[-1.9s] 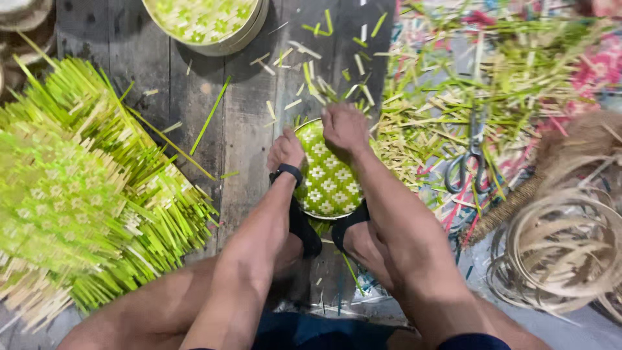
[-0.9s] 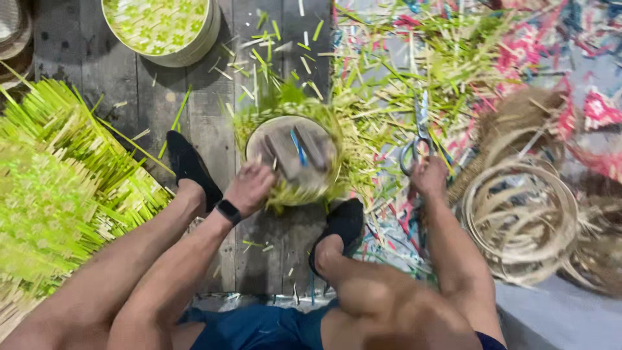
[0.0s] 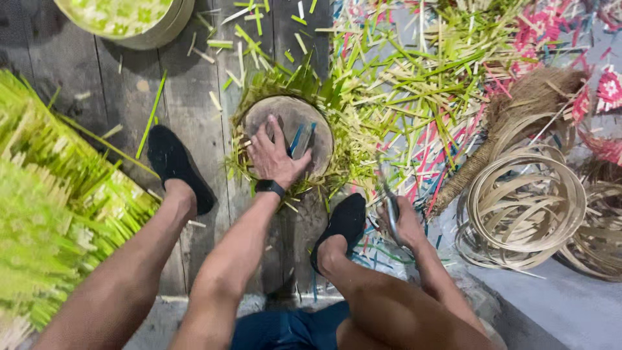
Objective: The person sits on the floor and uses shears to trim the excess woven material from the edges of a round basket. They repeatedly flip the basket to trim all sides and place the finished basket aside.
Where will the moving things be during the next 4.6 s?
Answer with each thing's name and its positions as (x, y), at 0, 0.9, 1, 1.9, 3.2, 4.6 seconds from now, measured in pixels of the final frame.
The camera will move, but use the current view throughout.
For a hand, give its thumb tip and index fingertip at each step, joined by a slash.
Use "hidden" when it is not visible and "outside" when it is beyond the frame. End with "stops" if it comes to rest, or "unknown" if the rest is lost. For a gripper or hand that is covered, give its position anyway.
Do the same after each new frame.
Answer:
round green and white woven basket: (288, 139) (295, 145) (296, 145) (296, 148) (292, 156) (280, 154)
large metal shears: (389, 202) (358, 152) (363, 152) (369, 140) (366, 133) (356, 134)
round wooden mold disc: (288, 138) (295, 144) (296, 144) (296, 148) (292, 156) (280, 154)
left hand: (310, 152)/(270, 111) (315, 161)/(281, 120) (315, 163)/(283, 120) (306, 177)/(294, 127) (320, 167)/(286, 123) (300, 184)/(297, 134)
right hand: (378, 211)/(390, 205) (368, 168)/(379, 159) (370, 161)/(381, 153) (375, 138)/(385, 122) (372, 138)/(379, 128) (375, 136)/(373, 128)

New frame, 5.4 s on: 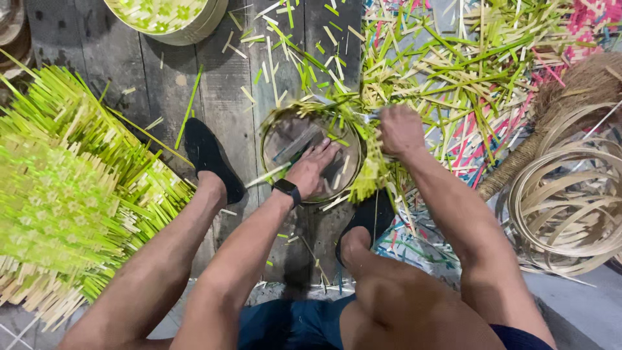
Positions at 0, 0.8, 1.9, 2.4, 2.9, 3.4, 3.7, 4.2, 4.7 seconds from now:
round green and white woven basket: (312, 154) (311, 151) (315, 153) (316, 157) (323, 156) (317, 159) (321, 160) stops
large metal shears: (362, 117) (378, 125) (357, 115) (361, 116) (485, 138) (461, 117) (473, 105) (476, 111) (474, 114)
round wooden mold disc: (312, 154) (311, 150) (315, 154) (316, 157) (325, 159) stops
bunch of green bamboo trimmings: (394, 102) (394, 102) (394, 102) (394, 102) (394, 102) (451, 52) (592, 23) stops
left hand: (319, 180)/(336, 144) (335, 162)/(329, 125) (317, 184)/(342, 154) (313, 181)/(342, 165) (323, 129)/(301, 93) (305, 96)/(302, 90) (329, 94)/(322, 78) (337, 127)/(329, 112) (339, 120)/(331, 115)
right hand: (384, 131)/(391, 118) (391, 137)/(404, 127) (385, 124)/(394, 115) (376, 124)/(385, 114) (467, 150)/(482, 151) (441, 119)/(455, 124) (457, 130)/(474, 124) (481, 119)/(465, 121) (364, 157)/(367, 159)

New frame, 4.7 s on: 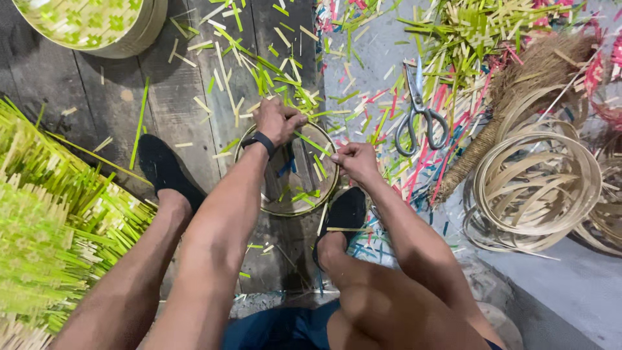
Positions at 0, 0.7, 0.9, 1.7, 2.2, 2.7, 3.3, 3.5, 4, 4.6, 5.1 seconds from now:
round green and white woven basket: (288, 166) (288, 159) (290, 162) (278, 125) (265, 125) (290, 119) (209, 94) (258, 128) (274, 108) outside outside
round wooden mold disc: (288, 168) (286, 162) (287, 165) (269, 137) (254, 143) (297, 150) (281, 127) (258, 122) stops
left hand: (304, 120)/(296, 115) (251, 138)/(244, 137) (253, 141)/(247, 138) (279, 157)/(281, 154) (254, 155)/(246, 145) (258, 120)/(250, 101) (131, 86)/(154, 87) (187, 85)/(192, 83) (321, 151)/(320, 132) (114, 21)/outside outside
right hand: (334, 156)/(337, 157) (334, 170)/(337, 171) (335, 171)/(339, 170) (325, 133)/(327, 133) (305, 122)/(334, 85) (338, 112)/(322, 105) (347, 124)/(326, 124) (332, 143)/(328, 135) (322, 148)/(323, 138) (348, 165)/(352, 163) (349, 168)/(353, 168)

